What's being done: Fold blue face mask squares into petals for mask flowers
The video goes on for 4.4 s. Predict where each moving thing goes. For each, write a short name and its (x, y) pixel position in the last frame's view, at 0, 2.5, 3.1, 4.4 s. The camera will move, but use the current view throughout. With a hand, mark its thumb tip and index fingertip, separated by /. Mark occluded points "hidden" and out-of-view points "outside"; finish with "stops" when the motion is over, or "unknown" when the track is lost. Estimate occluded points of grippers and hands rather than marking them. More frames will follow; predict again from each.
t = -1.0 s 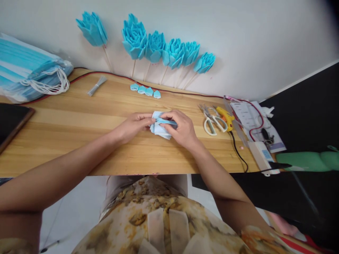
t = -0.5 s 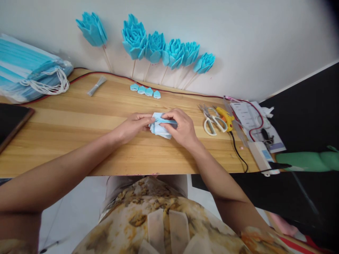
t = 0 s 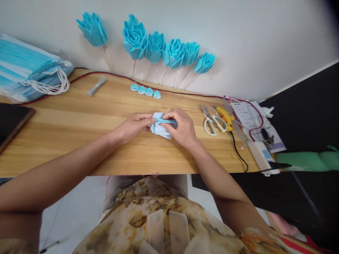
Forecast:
right hand: (162, 123)/(163, 120) (161, 122)/(161, 118) (162, 122)/(161, 120) (167, 128)/(169, 128)

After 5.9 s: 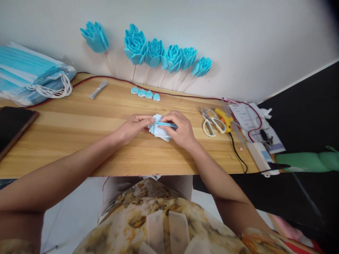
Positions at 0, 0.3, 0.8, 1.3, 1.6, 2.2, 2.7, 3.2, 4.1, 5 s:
stack of blue mask squares: (160, 128) (160, 128) (160, 128) (160, 129) (162, 127) (162, 127) (162, 127) (173, 127) (160, 128) (159, 132)
left hand: (158, 120)/(157, 128) (158, 120)/(156, 128) (158, 120)/(154, 128) (160, 121)/(153, 130) (158, 117)/(155, 124) (159, 118)/(152, 127) (158, 118)/(154, 128) (153, 113)/(150, 123) (160, 120)/(153, 131) (158, 117)/(154, 128)
right hand: (160, 125)/(160, 123) (160, 125)/(160, 119) (159, 125)/(159, 121) (164, 125)/(161, 126) (168, 131)/(170, 131) (161, 126)/(160, 125) (161, 124)/(160, 119) (187, 128)/(187, 124) (161, 124)/(159, 123) (157, 130)/(154, 117)

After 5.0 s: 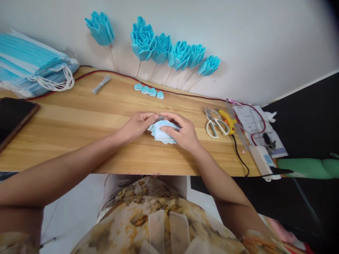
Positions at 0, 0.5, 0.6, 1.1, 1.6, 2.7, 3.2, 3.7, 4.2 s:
stack of blue mask squares: (163, 131) (166, 128) (165, 124) (203, 131) (164, 125) (173, 121) (182, 121) (184, 124) (193, 130)
left hand: (162, 116)/(157, 127) (166, 126)/(166, 123) (164, 123)/(164, 118) (153, 102)/(160, 104) (163, 124)/(159, 104) (161, 120)/(151, 94) (150, 111)/(147, 97) (153, 114)/(152, 106) (152, 114)/(152, 109)
right hand: (160, 129)/(159, 115) (163, 122)/(163, 109) (161, 124)/(163, 107) (201, 118)/(196, 115) (164, 120)/(165, 104) (173, 116)/(178, 96) (183, 117)/(181, 103) (182, 115)/(180, 105) (223, 129)/(223, 122)

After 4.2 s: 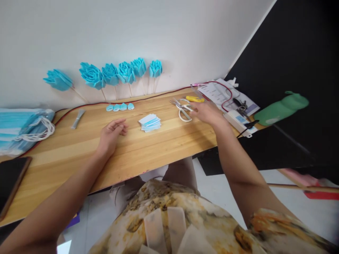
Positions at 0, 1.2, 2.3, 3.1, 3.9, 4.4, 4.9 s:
white-handled scissors: (183, 109) (183, 109) (183, 109) (175, 117) (156, 129) (151, 128) (150, 128)
thin white tape roll: (183, 103) (180, 112) (160, 114) (138, 109) (139, 110) (145, 112) (141, 109)
left hand: (125, 125)/(125, 121) (171, 150)/(178, 148) (155, 119)/(154, 124) (130, 107)/(136, 116) (132, 111)/(140, 117) (138, 117)/(145, 124) (136, 122)/(143, 123)
right hand: (191, 112)/(190, 106) (191, 115)/(187, 116) (176, 110)/(170, 104) (174, 116)/(163, 116) (159, 128)/(145, 134) (153, 125)/(141, 132) (148, 128)/(143, 132)

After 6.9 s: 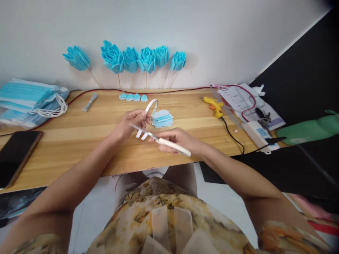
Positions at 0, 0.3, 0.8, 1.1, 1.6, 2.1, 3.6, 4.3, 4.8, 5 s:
white-handled scissors: (163, 142) (173, 132) (170, 129) (169, 129) (171, 128) (169, 137) (171, 132) (162, 152) (171, 136) (170, 134)
thin white tape roll: (151, 111) (153, 110) (155, 109) (157, 110) (160, 110) (155, 110) (160, 113) (156, 110) (156, 112) (157, 114)
left hand: (149, 111)/(151, 119) (146, 109)/(147, 120) (145, 110)/(150, 122) (149, 115)/(151, 127) (150, 116)/(155, 123) (148, 113)/(149, 122) (153, 118)/(155, 127) (151, 114)/(150, 125) (149, 112)/(151, 126) (153, 117)/(151, 130)
right hand: (159, 147)/(149, 140) (174, 133)/(162, 134) (173, 128)/(160, 134) (173, 126)/(160, 134) (174, 126)/(160, 132) (172, 147)/(157, 141) (173, 131)/(160, 135) (161, 165)/(151, 153) (177, 137)/(161, 140) (175, 135)/(160, 138)

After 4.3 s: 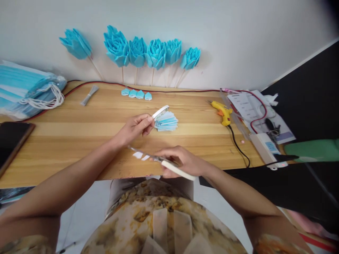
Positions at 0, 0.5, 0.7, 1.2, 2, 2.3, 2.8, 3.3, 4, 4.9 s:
white-handled scissors: (163, 162) (176, 145) (174, 143) (175, 141) (173, 152) (176, 144) (179, 144) (177, 144) (173, 145) (179, 139)
thin white tape roll: (160, 113) (161, 116) (162, 119) (163, 116) (159, 112) (159, 116) (150, 108) (158, 113) (159, 117) (163, 115)
left hand: (155, 118)/(152, 128) (153, 115)/(153, 130) (157, 122)/(153, 134) (155, 123)/(154, 133) (153, 116)/(153, 128) (150, 114)/(151, 129) (150, 116)/(151, 120) (152, 116)/(150, 125) (153, 117)/(156, 131) (152, 118)/(153, 127)
right hand: (161, 178)/(150, 161) (183, 149)/(163, 147) (181, 147)/(162, 146) (181, 139)/(163, 142) (172, 164)/(157, 153) (182, 149)/(165, 146) (184, 144)/(168, 144) (184, 147)/(166, 145) (180, 147)/(162, 146) (182, 136)/(163, 138)

